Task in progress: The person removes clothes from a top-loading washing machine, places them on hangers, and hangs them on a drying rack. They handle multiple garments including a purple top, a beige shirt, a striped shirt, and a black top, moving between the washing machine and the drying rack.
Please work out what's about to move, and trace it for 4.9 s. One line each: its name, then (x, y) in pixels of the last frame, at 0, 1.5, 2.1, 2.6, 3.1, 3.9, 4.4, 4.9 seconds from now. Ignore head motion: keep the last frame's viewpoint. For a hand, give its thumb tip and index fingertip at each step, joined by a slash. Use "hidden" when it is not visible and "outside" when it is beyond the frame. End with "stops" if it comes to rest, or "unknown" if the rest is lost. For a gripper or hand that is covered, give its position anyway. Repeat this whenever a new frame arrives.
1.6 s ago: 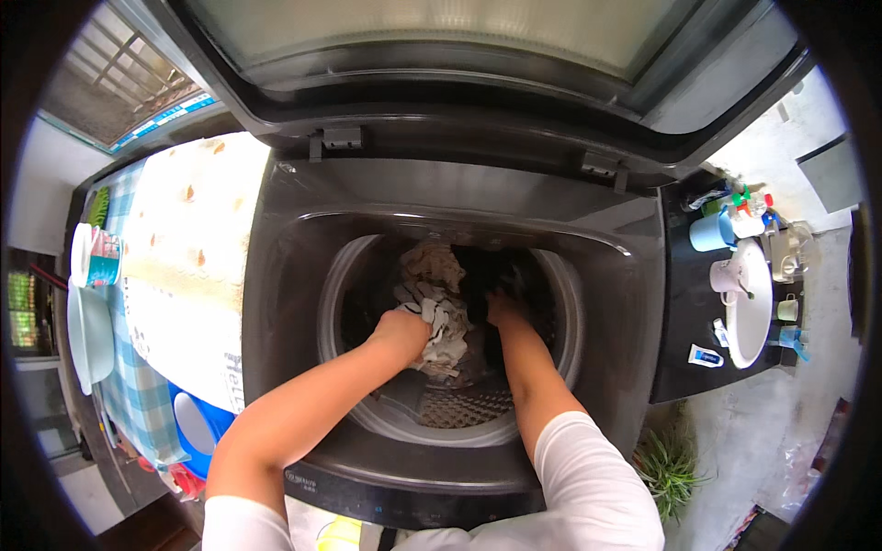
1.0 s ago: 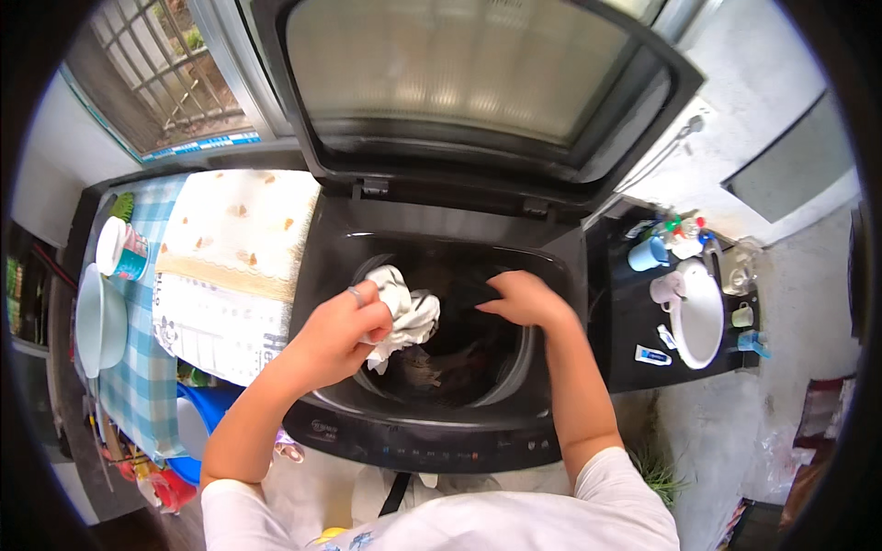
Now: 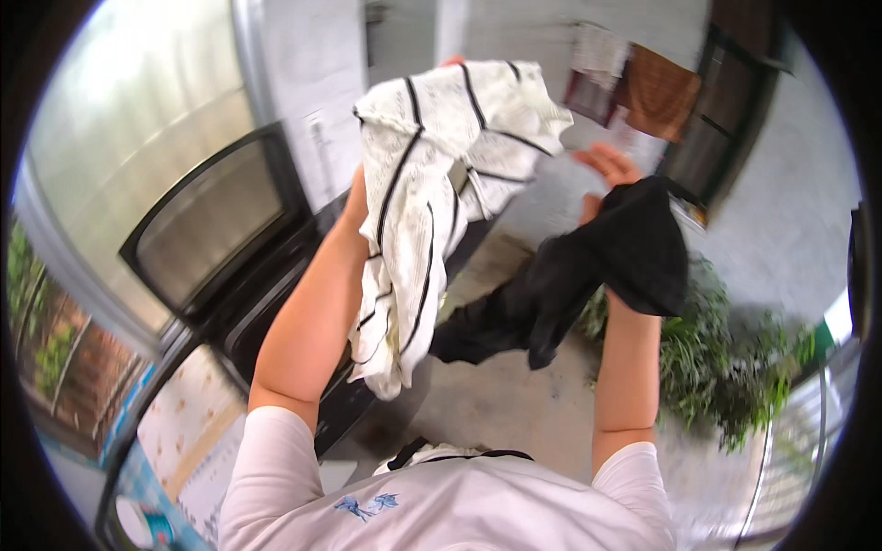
white shirt with black stripes: (427, 179) (786, 445) hidden hidden (826, 425) (825, 408) (831, 360) (828, 336)
black top: (579, 269) (788, 478) hidden hidden hidden (830, 414) (828, 388) (829, 354)
left hand: (393, 113)/(442, 85) (785, 421)/(772, 430) (820, 411)/(820, 413) (800, 464)/(798, 470) unknown

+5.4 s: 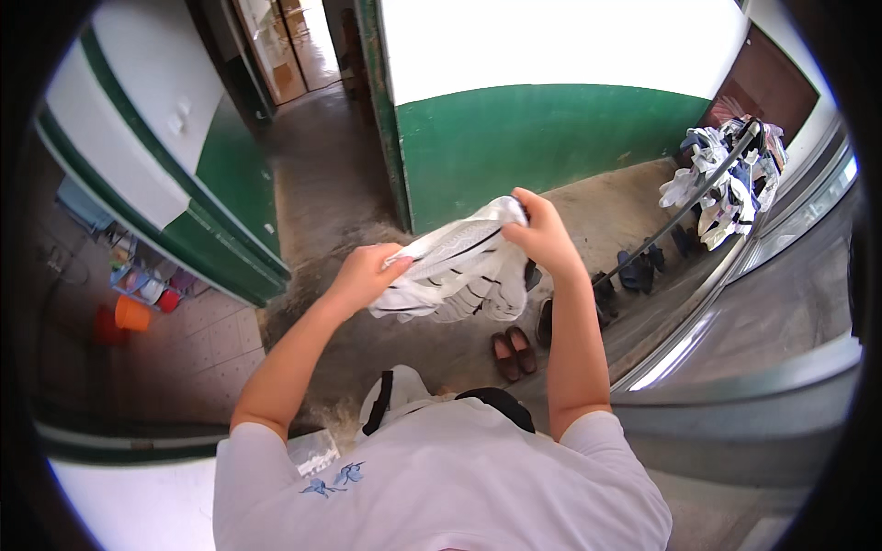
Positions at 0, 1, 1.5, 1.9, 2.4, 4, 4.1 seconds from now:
white shirt with black stripes: (455, 273) (585, 119) (629, 121) (654, 116) (673, 125) (717, 126) (716, 124)
black top: (532, 275) (598, 152) (635, 133) (647, 128) (676, 138) hidden hidden
left hand: (398, 253)/(397, 243) (574, 100)/(580, 105) (618, 113)/(618, 116) (652, 100)/(658, 108) (665, 115)/(670, 121) (719, 129)/(720, 136) (721, 129)/(721, 135)
right hand: (518, 224)/(520, 213) (617, 138)/(620, 131) (655, 124)/(648, 122) (659, 123)/(662, 132) (689, 137)/(686, 137) (728, 130)/(728, 128) (727, 129)/(726, 128)

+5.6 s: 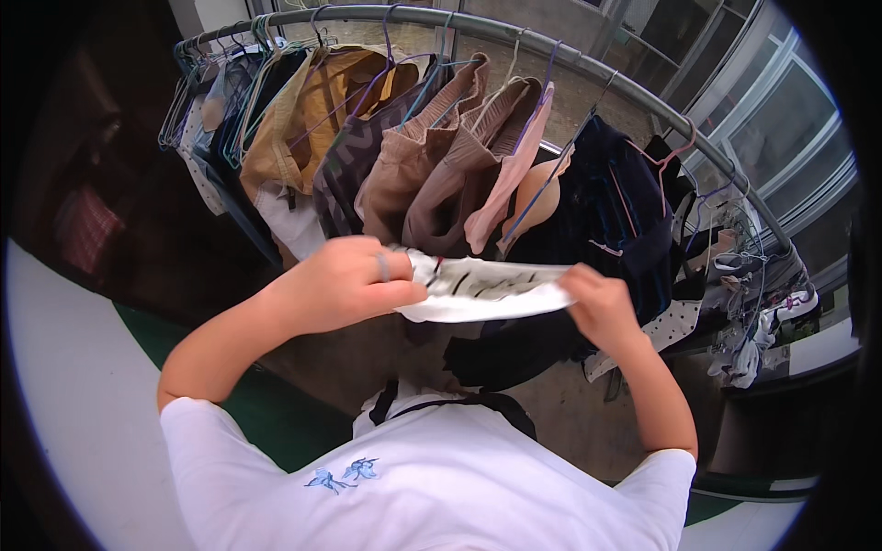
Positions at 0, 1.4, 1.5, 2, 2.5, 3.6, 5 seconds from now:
white shirt with black stripes: (485, 288) (496, 327) (508, 342) (489, 336) (494, 342) (456, 334) (369, 311)
black top: (513, 351) (313, 400) (309, 395) (325, 405) (309, 422) (301, 410) (221, 419)
left hand: (390, 305)/(409, 298) (516, 300)/(513, 305) (497, 329)/(494, 317) (492, 320)/(507, 320) (455, 316)/(471, 321) (433, 277)/(483, 280) (301, 325)/(290, 310)
right hand: (564, 301)/(559, 292) (540, 327)/(536, 318) (581, 328)/(571, 320) (554, 340)/(544, 342) (548, 322)/(530, 311) (498, 363)/(495, 345) (475, 300)/(484, 289)

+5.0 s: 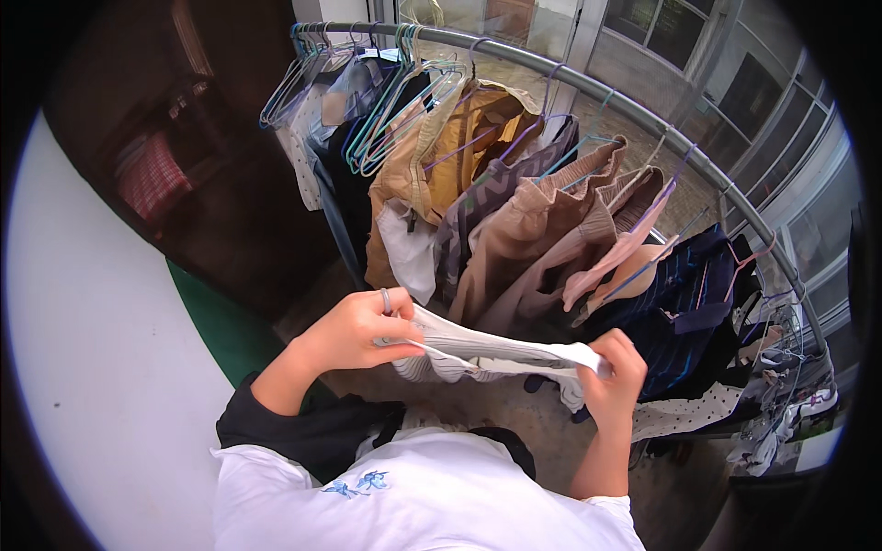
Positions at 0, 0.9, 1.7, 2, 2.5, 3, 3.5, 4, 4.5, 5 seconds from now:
white shirt with black stripes: (489, 355) (336, 244) (306, 210) (314, 215) (320, 226) (316, 260) (325, 268) (309, 232) (319, 228) (309, 210)
black top: (303, 427) (231, 257) (217, 215) (221, 226) (211, 244) (205, 253) (202, 249) (208, 264) stops
pale pink hanger: (413, 124) (413, 124) (420, 127) (462, 215) (450, 308) (368, 270) (319, 244) (297, 192) (274, 185) (257, 181)
left hand: (416, 354)/(412, 338) (327, 224)/(328, 221) (323, 198)/(329, 195) (335, 192)/(339, 196) (318, 213)/(332, 206) (319, 257)/(337, 249) (293, 219)/(301, 210) (269, 187)/(273, 178) (267, 189)/(270, 184) (253, 187)/(254, 181)
right hand: (579, 364)/(590, 356) (403, 270)/(414, 253) (427, 110)/(431, 128) (430, 237)/(470, 222) (480, 338)/(486, 336) (363, 281)/(365, 268) (360, 300)/(369, 285) (386, 283)/(389, 266) (380, 262)/(403, 237) (381, 234)/(385, 225)

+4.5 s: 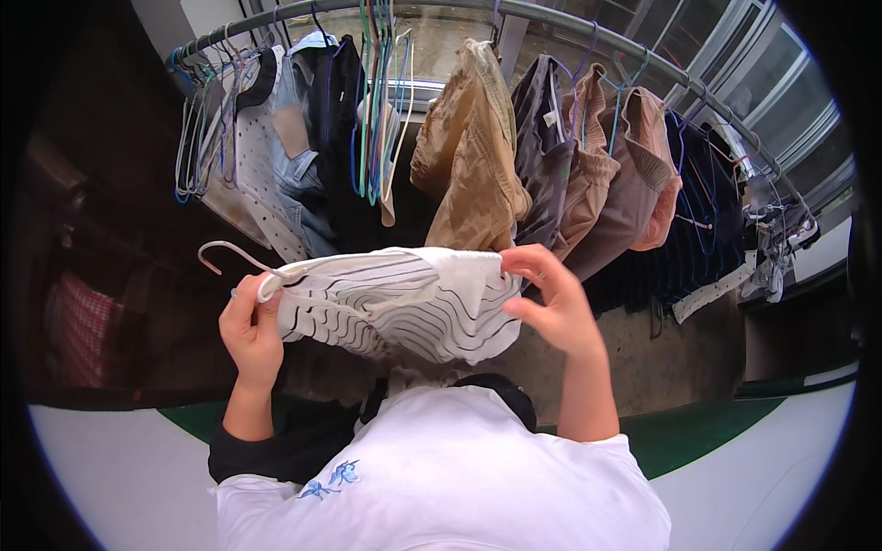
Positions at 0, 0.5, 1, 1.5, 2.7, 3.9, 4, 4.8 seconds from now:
white shirt with black stripes: (400, 300) (374, 286) (407, 307) (472, 294) (503, 318) (441, 162) stops
black top: (283, 441) (276, 439) (280, 426) (291, 407) (298, 372) (342, 349) (351, 345) (635, 290)
pale pink hanger: (283, 275) (249, 283) (313, 277) (401, 251) (532, 259) (475, 26) (475, 26) hidden
left hand: (276, 287)/(276, 278) (248, 293)/(244, 285) (311, 282)/(310, 276) (385, 265)/(393, 251) (448, 221)/(444, 209) (486, 364)/(488, 359) (488, 381)/(493, 375) (498, 364)/(503, 338)
right hand: (500, 300)/(507, 259) (492, 270)/(506, 260) (509, 303)/(516, 272) (565, 297)/(567, 283) (572, 345)/(574, 324) (348, 250)/(366, 258) (331, 273)/(347, 290) (732, 275)/(721, 226)

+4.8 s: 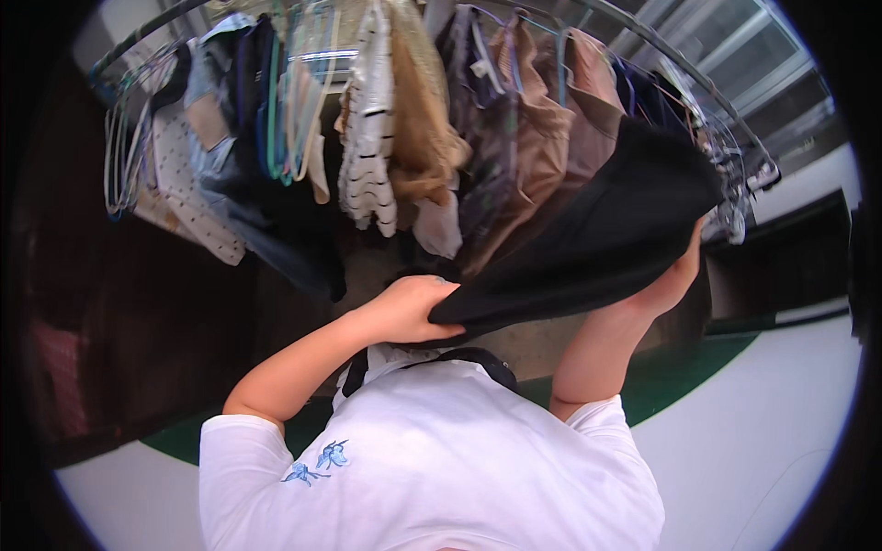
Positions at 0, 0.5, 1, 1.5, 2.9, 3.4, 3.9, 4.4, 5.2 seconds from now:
black top: (593, 241) (590, 298) (575, 263) (559, 305) (292, 313) (293, 320) (360, 251) (415, 294) (520, 268)
cream hanger: (317, 103) (317, 103) (317, 103) (317, 103) (337, 53) (404, 103) (581, 195) (588, 212) (571, 224)
left hand: (455, 335)/(457, 306) (506, 254)/(521, 260) (537, 200)/(588, 218) (517, 309)/(535, 241) (327, 311)/(314, 310) (330, 233)/(320, 215) (380, 229)/(391, 201) (445, 221)/(470, 188) (470, 257)/(483, 227)
right hand: (701, 218)/(685, 166) (738, 287)/(728, 276) (595, 308)/(602, 288) (569, 271)/(564, 281) (328, 52)/(346, 54) (401, 72)/(404, 66) (643, 203)/(613, 227) (627, 233)/(598, 262) (588, 218)/(594, 232)

